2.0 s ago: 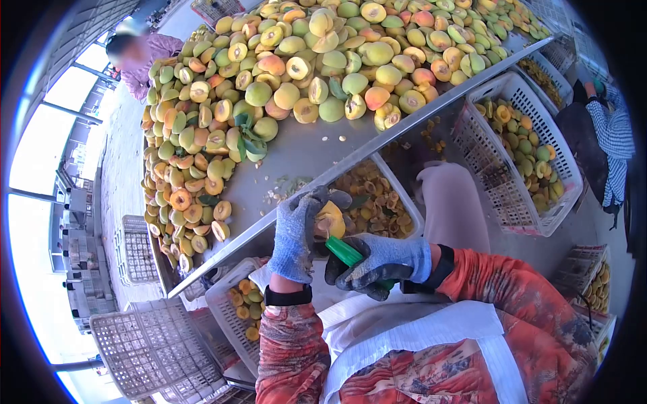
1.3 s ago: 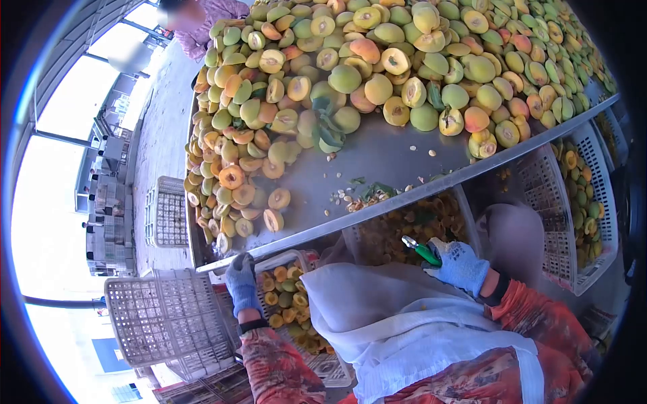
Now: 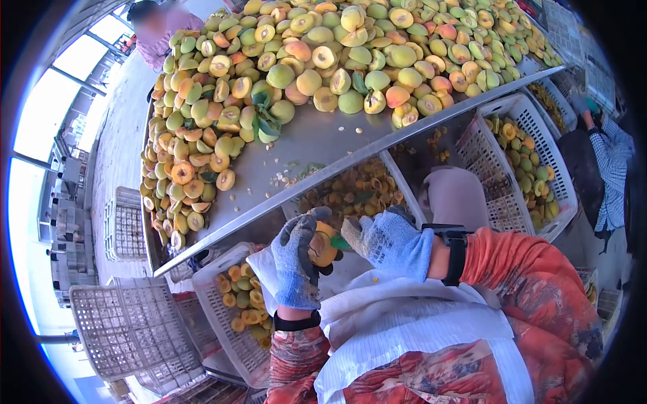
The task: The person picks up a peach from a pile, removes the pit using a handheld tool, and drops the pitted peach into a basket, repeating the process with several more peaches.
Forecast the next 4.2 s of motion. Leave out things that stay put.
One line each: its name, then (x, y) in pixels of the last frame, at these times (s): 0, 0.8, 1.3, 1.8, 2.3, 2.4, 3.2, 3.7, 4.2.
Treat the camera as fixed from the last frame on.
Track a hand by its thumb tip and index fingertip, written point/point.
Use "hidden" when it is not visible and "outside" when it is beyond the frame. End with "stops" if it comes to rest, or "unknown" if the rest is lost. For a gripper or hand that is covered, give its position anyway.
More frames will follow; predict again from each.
green-handled pitting tool: (339, 242) (344, 243) (356, 230) (355, 224) (354, 218) (352, 220) (357, 209) (366, 193) (379, 196)
yellow peach half: (321, 244) (336, 229) (350, 215) (374, 193) (364, 193) (365, 194) (366, 180) (377, 156) (402, 159)
left hand: (307, 221)/(320, 215) (327, 209)/(331, 198) (332, 191)/(336, 191) (344, 179)/(348, 169) (336, 167)/(348, 165) (340, 162)/(353, 165) (349, 159)/(359, 157) (362, 136)/(366, 135) (378, 127)/(388, 131)
right hand: (369, 249)/(352, 220) (350, 270)/(353, 263) (362, 245)/(361, 227) (366, 247)/(361, 228) (363, 249)/(358, 230) (361, 244)/(357, 223) (353, 235)/(341, 220) (362, 229)/(346, 217) (368, 216)/(363, 215)

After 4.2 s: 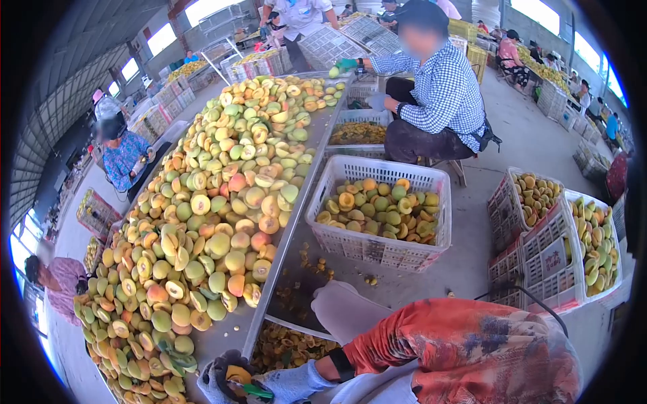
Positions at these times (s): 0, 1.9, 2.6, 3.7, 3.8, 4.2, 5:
green-handled pitting tool: (257, 391) (279, 363) outside (285, 393) (278, 394) outside outside
yellow peach half: (239, 377) (260, 380) outside hidden hidden hidden hidden
orange-yellow peach half: outside outside outside (188, 400) (190, 400) outside outside
left hand: (217, 362)/(226, 355) (229, 384)/(239, 376) outside/(243, 403) (193, 401)/(183, 402) (192, 401)/(182, 399) outside outside
right hand: outside (285, 373)/(276, 358) outside (290, 402)/(280, 386) (286, 402)/(274, 387) outside outside

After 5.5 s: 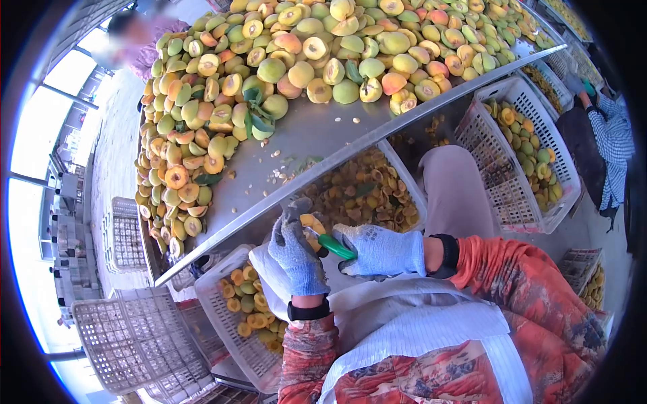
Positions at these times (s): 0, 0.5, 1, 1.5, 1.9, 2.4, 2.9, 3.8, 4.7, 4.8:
green-handled pitting tool: (335, 245) (344, 226) (363, 212) (357, 195) (290, 261) (312, 141) (200, 58) (245, 110) (355, 175) (357, 196)
orange-yellow peach half: (312, 230) (325, 208) (335, 194) (289, 206) (256, 251) hidden hidden hidden hidden hidden
orange peach half: hidden hidden hidden hidden hidden hidden hidden hidden (205, 149) (196, 192)
left hand: (305, 221)/(299, 206) (302, 196)/(313, 188) (317, 169)/(335, 166) (262, 191)/(288, 174) (231, 244)/(241, 223) (199, 245)/(185, 236) (177, 82)/(161, 88) (239, 144)/(231, 136) (200, 155)/(189, 145) (184, 199)/(193, 179)
right hand: (343, 261)/(339, 240) (360, 247)/(349, 225) (373, 233)/(347, 227) (354, 224)/(354, 211) (306, 259)/(294, 236) (311, 162)/(312, 134) (203, 65)/(200, 54) (249, 118)/(246, 104) (363, 190)/(354, 168) (365, 216)/(356, 200)

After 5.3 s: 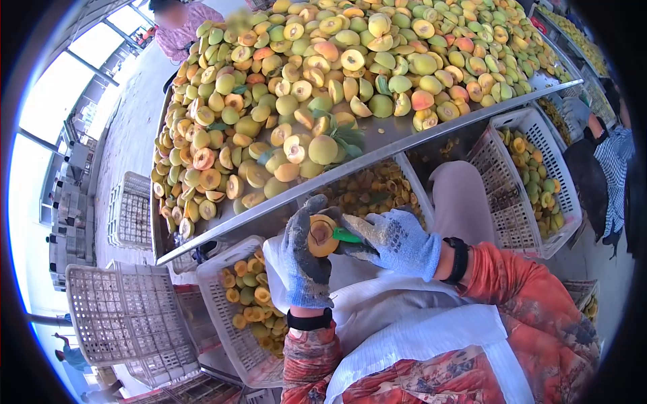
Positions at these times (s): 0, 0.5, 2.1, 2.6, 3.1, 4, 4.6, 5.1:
green-handled pitting tool: (346, 235) (351, 257) (378, 214) (367, 227) (405, 198) (366, 196) (337, 219) (368, 228)
orange peach half: (321, 235) (329, 253) (323, 213) (269, 266) hidden hidden hidden hidden
yellow-green peach half: (322, 149) (322, 149) (322, 149) (322, 149) (323, 139) (325, 219) (333, 239) (326, 228)
sprig of green leaves: (346, 137) (346, 137) (346, 137) (346, 137) (346, 137) (354, 260) hidden hidden
left hand: (311, 218)/(317, 203) (310, 230)/(329, 222) (299, 195)/(317, 184) (260, 248)/(262, 236) (329, 147)/(321, 121) (323, 222)/(317, 201) (320, 224)/(324, 207) (310, 214)/(315, 201)
right hand: (354, 250)/(349, 218) (360, 278)/(351, 245) (383, 226)/(380, 197) (370, 245)/(363, 214) (400, 210)/(407, 193) (363, 231)/(352, 195) (339, 237)/(340, 210) (366, 250)/(366, 222)

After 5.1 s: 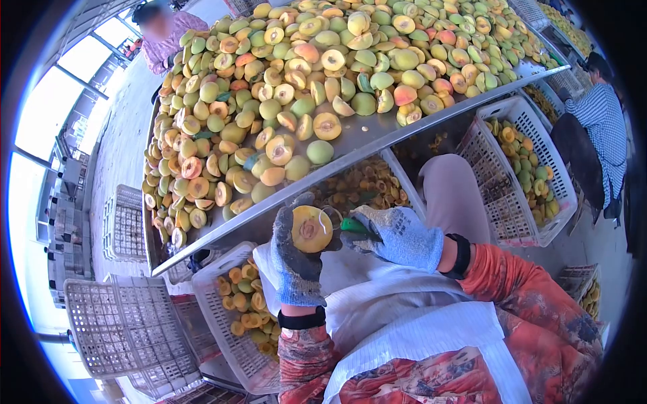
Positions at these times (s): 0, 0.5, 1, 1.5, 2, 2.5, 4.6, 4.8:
green-handled pitting tool: (353, 226) (347, 242) (340, 238) (336, 244) (351, 234) (363, 214) (370, 197) (333, 226)
yellow-green peach half: (310, 229) (328, 240) (321, 234) (323, 220) (341, 203) (322, 186) hidden hidden
yellow peach half: (280, 150) (280, 150) (280, 150) (280, 150) (280, 150) (280, 150) (277, 189) (299, 221)
left hand: (293, 216)/(297, 203) (304, 222)/(321, 213) (326, 229)/(309, 212) (297, 212)/(300, 197) (316, 190)/(319, 180) (294, 178)/(299, 164) (284, 183)/(285, 164) (273, 208)/(294, 189)
right hand: (352, 249)/(350, 221) (351, 259)/(353, 234) (345, 253)/(344, 224) (343, 262)/(339, 237) (361, 266)/(346, 256) (370, 226)/(348, 224) (371, 216)/(376, 195) (339, 240)/(348, 218)

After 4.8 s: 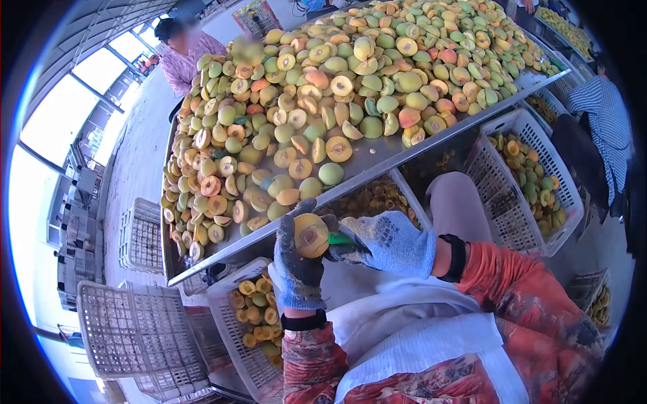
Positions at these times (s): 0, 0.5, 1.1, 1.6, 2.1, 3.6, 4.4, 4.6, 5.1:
green-handled pitting tool: (340, 239) (348, 271) (354, 275) (356, 259) (355, 270) (390, 216) (347, 250) (367, 229) (385, 218)
yellow peach half: (310, 235) (322, 273) (338, 276) (335, 254) (339, 256) (320, 204) (328, 224) (269, 274) hidden
left hand: (287, 224)/(306, 208) (321, 259)/(316, 243) (333, 261)/(324, 248) (328, 242)/(318, 229) (324, 235)/(325, 227) (294, 192)/(311, 181) (319, 218)/(317, 205) (260, 259)/(256, 249) (292, 199)/(281, 187)
right hand: (345, 252)/(353, 232) (351, 288)/(353, 266) (359, 292)/(350, 286) (357, 273)/(354, 263) (356, 291)/(350, 274) (392, 222)/(396, 211) (354, 255)/(344, 238) (366, 243)/(360, 225) (381, 231)/(381, 209)

